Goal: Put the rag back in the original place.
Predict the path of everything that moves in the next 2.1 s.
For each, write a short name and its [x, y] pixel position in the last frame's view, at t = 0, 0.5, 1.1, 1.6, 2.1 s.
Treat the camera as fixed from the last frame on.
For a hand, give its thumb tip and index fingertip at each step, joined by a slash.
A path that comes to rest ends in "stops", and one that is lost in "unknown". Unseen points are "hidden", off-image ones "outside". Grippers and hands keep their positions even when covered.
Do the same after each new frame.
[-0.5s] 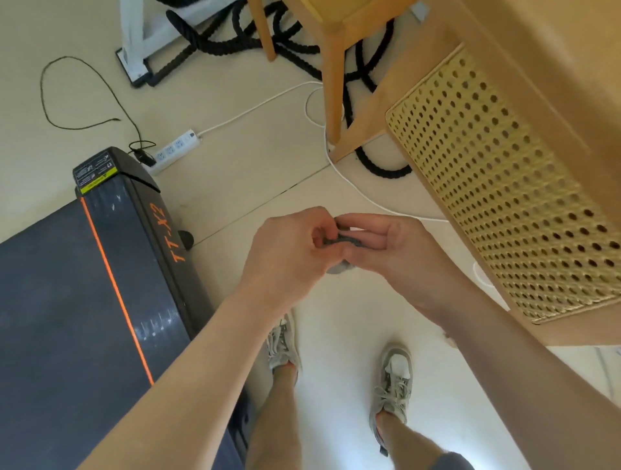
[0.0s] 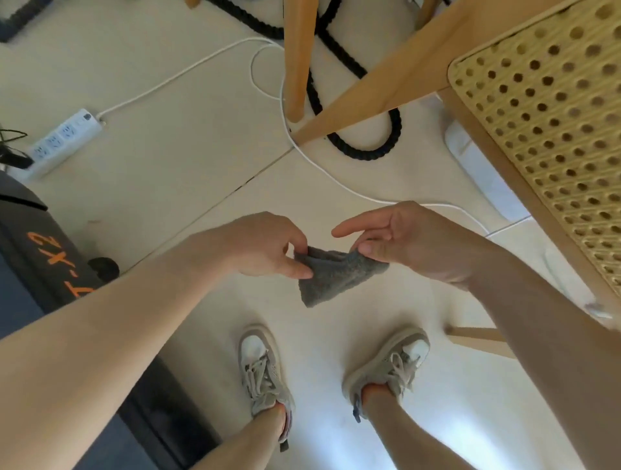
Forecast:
dark gray rag: [335, 273] [384, 219] [452, 182] [461, 201] [563, 159]
left hand: [315, 265]/[301, 259] [377, 201]/[372, 192] [455, 163]/[457, 162] [506, 168]/[509, 156] [443, 194]/[463, 158]
right hand: [359, 245]/[337, 236] [403, 217]/[403, 215] [485, 188]/[478, 180] [533, 180]/[530, 167] [603, 129]/outside

